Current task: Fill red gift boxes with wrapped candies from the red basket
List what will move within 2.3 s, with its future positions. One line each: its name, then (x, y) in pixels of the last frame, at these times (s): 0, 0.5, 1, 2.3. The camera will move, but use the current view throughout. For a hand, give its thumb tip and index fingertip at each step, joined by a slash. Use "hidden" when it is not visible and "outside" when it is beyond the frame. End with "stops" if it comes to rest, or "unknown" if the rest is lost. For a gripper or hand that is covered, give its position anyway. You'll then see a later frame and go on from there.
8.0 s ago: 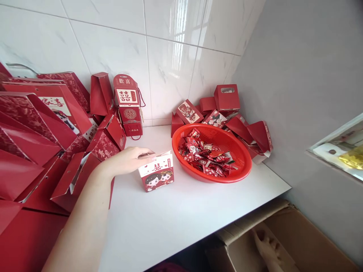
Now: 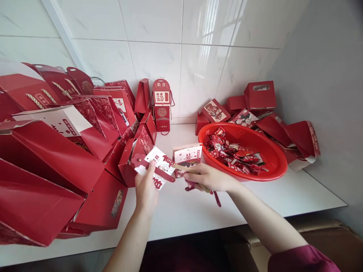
white card with red print: (157, 166) (186, 189) (190, 200) (192, 188)
dark red flower-ended handle strap: (154, 168) (177, 185) (179, 199) (183, 182)
dark red flower-ended handle strap: hidden (187, 185) (183, 198) (189, 176)
tan handle strap: hidden (176, 154) (186, 144) (184, 152)
left hand: (157, 161)/(155, 156) (181, 173)/(183, 172) (188, 185)/(188, 184) (194, 173)/(192, 161)

